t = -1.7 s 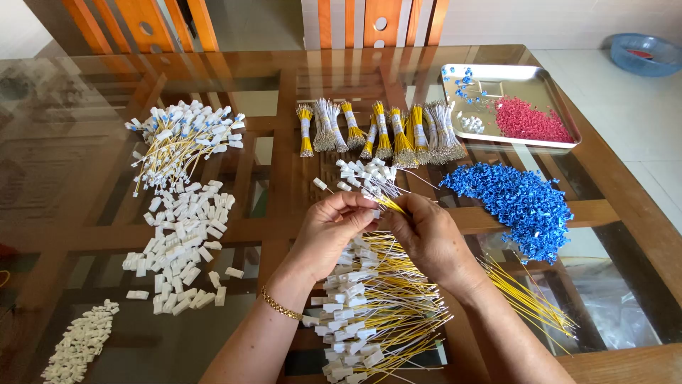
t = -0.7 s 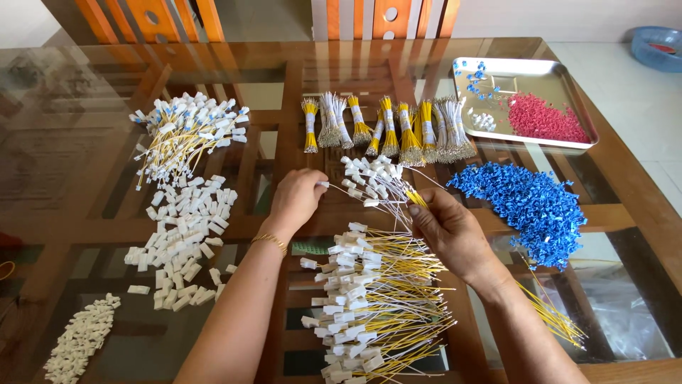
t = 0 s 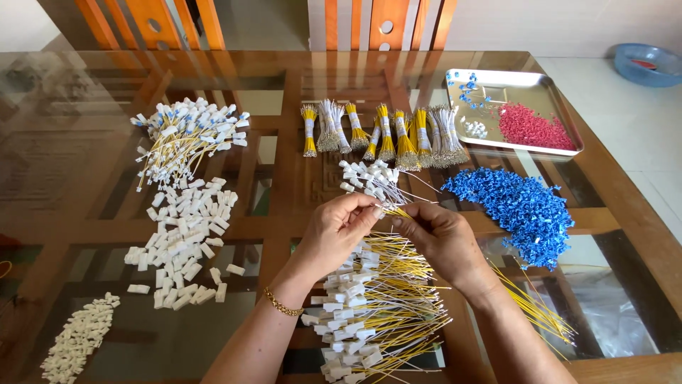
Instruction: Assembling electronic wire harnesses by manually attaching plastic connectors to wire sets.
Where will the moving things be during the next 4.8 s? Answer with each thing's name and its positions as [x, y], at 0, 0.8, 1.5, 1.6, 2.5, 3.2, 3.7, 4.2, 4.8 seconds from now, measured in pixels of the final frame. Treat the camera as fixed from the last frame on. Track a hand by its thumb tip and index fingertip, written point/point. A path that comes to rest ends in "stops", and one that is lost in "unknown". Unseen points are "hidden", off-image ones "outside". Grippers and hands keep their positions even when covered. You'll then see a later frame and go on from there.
small bunch of yellow wires: [400, 212] [412, 207] [404, 207] [402, 204] [394, 210] [460, 188] [438, 193] [406, 204] [403, 207]
white connector with wire: [378, 211] [381, 216] [377, 214] [376, 212] [376, 219] [353, 226] hidden hidden hidden
white connector with wire: hidden hidden hidden hidden hidden hidden [341, 184] [375, 204] [375, 211]
left hand: [378, 213]/[381, 209] [377, 211]/[383, 206] [371, 205]/[374, 208] [369, 203]/[373, 206] [374, 210]/[376, 213] [363, 195]/[369, 188] [340, 188]/[346, 183] [378, 212]/[380, 202] [376, 214]/[381, 209]
right hand: [396, 225]/[396, 222] [389, 219]/[396, 225] [387, 217]/[391, 229] [391, 218]/[392, 229] [392, 226]/[391, 224] [447, 193]/[449, 197] [422, 201]/[425, 204] [390, 216]/[394, 218] [387, 217]/[393, 226]

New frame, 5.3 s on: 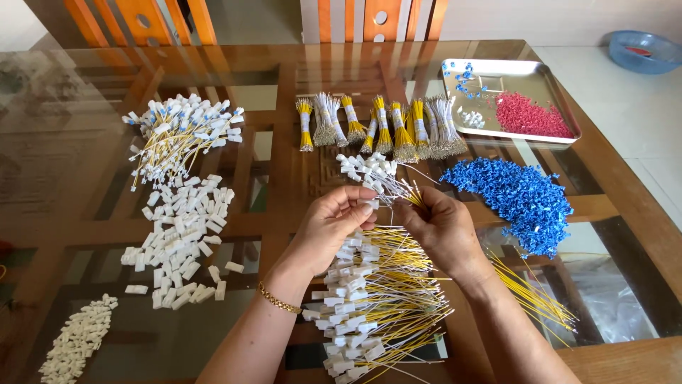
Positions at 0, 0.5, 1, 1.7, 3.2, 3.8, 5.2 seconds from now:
small bunch of yellow wires: [415, 198] [410, 200] [403, 203] [445, 178] [435, 195] [409, 202] [409, 199]
white connector with wire: [373, 204] [377, 208] [380, 212] [357, 229] [348, 219] hidden hidden
white connector with wire: hidden hidden hidden [371, 192] [379, 183] [386, 203] [381, 209]
left hand: [371, 206]/[374, 194] [373, 208]/[379, 199] [376, 212]/[381, 204] [360, 235]/[363, 227] [372, 187]/[379, 184] [385, 207]/[386, 203] [373, 206]/[382, 195]
right hand: [395, 212]/[406, 220] [395, 217]/[400, 220] [390, 219]/[401, 225] [431, 185]/[426, 195] [421, 199]/[423, 211] [397, 212]/[400, 217] [393, 218]/[399, 221]

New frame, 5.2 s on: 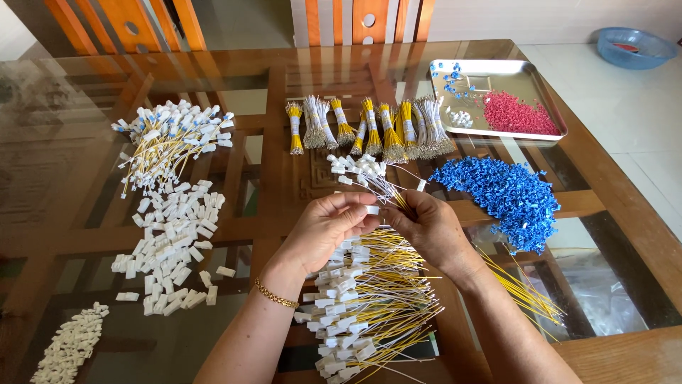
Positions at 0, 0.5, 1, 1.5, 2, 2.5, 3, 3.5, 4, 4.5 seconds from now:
small bunch of yellow wires: [400, 199] [391, 202] [441, 163] [432, 189] [390, 194] [384, 194] [394, 192] [396, 194] [387, 195] [384, 195]
white connector with wire: [372, 210] [370, 210] [364, 219] [350, 221] hidden hidden hidden hidden hidden hidden
white connector with wire: hidden hidden [361, 194] [361, 194] [355, 194] [368, 200] [369, 209] stops
left hand: [364, 208]/[373, 196] [362, 208]/[369, 198] [360, 223]/[367, 213] [348, 214]/[356, 206] [347, 193]/[351, 179] [365, 202]/[366, 194] [365, 202]/[368, 201] [358, 205]/[363, 195] stops
right hand: [384, 219]/[390, 222] [382, 216]/[385, 220] [434, 172]/[430, 180] [422, 195]/[434, 206] [383, 204]/[384, 210] [384, 210]/[386, 210] [378, 208]/[382, 209] [390, 209]/[394, 214] [382, 210]/[385, 217] [379, 214]/[383, 217]

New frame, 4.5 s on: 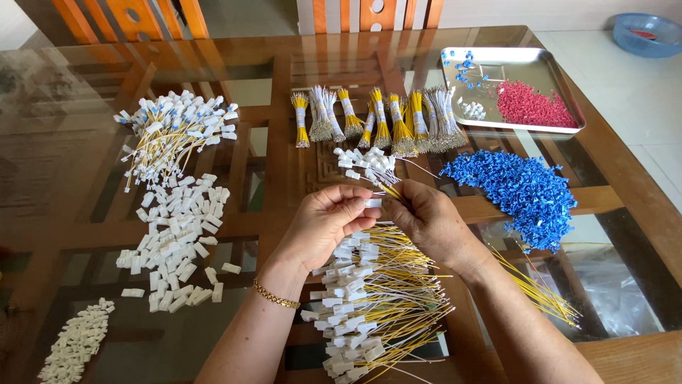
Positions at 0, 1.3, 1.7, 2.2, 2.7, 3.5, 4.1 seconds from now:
small bunch of yellow wires: [391, 191] [425, 186] [403, 185] [402, 189] [398, 194] [384, 197] [388, 204]
white connector with wire: hidden [364, 190] [357, 181] [366, 196] [366, 201] [361, 204] hidden
left hand: [363, 199]/[369, 191] [363, 197]/[362, 193] [355, 177]/[358, 174] [359, 184]/[365, 192] [363, 182]/[366, 200] [352, 182]/[352, 200] [344, 195]/[347, 184]
right hand: [386, 211]/[390, 214] [406, 193]/[410, 197] [395, 197]/[397, 200] [399, 203]/[401, 205] [386, 212]/[392, 213] [384, 209]/[388, 213] [388, 216]/[384, 202]

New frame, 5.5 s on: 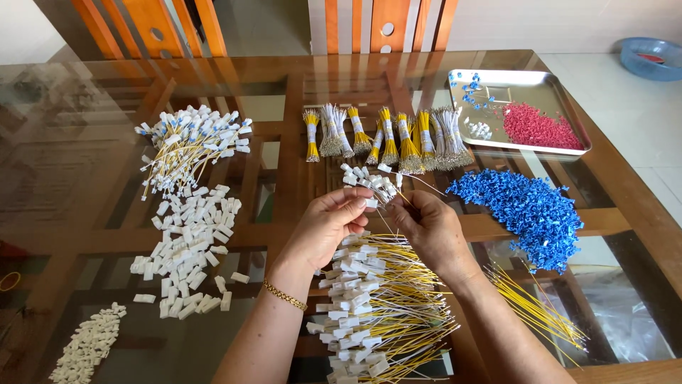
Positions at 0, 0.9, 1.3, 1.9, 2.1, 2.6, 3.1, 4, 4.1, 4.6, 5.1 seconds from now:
small bunch of yellow wires: [403, 197] [404, 196] [400, 202] [385, 219] [389, 227] [448, 197] [416, 195] [405, 221] [405, 221] [401, 228] [397, 226]
white connector with wire: [371, 203] [372, 205] [375, 209] [369, 225] [369, 225] hidden hidden hidden hidden hidden hidden
white connector with wire: hidden hidden hidden hidden hidden [381, 164] [375, 171] [384, 217] [388, 222] stops
left hand: [364, 201]/[370, 192] [361, 205]/[368, 196] [366, 209]/[371, 200] [362, 219]/[366, 208] [364, 171]/[369, 163] [377, 157]/[374, 152] [380, 179]/[385, 168] [378, 216]/[383, 205] [379, 214]/[387, 205] stops
right hand: [393, 215]/[396, 217] [396, 212]/[398, 214] [393, 216]/[392, 218] [388, 237]/[388, 237] [392, 232]/[391, 232] [441, 209]/[441, 206] [416, 201]/[412, 203] [406, 225]/[409, 221] [407, 227]/[413, 225] [403, 233]/[408, 230] [402, 229]/[403, 224]

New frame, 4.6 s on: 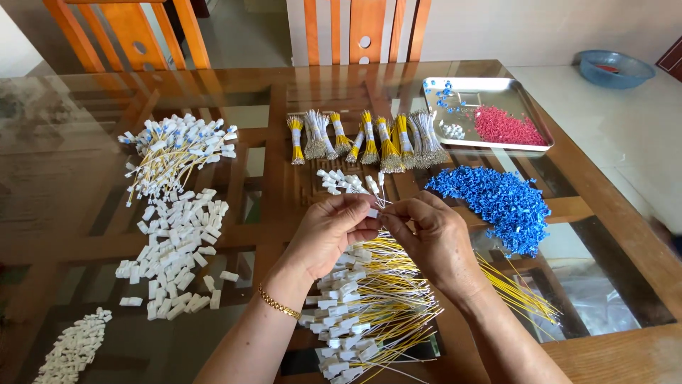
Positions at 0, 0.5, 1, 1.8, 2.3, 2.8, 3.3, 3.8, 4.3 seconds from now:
large bunch of yellow wires: [515, 291] [515, 291] [515, 291] [479, 281] [506, 257] [477, 263] [477, 205] [427, 169] [402, 175]
white connector with wire: [373, 213] [373, 213] [359, 230] [347, 223] hidden hidden hidden hidden hidden
left hand: [364, 206]/[371, 201] [368, 206]/[373, 201] [363, 228]/[365, 229] [343, 219]/[342, 214] [339, 213]/[338, 206] [332, 206]/[337, 200] [332, 190]/[337, 181] [327, 192]/[334, 183] [329, 197]/[329, 191]
right hand: [387, 220]/[391, 217] [385, 217]/[386, 213] [477, 234]/[471, 223] [491, 287]/[495, 290] [504, 259]/[498, 270] [466, 281]/[479, 274] [469, 220]/[469, 229] [416, 182]/[410, 185] [386, 189]/[386, 201]

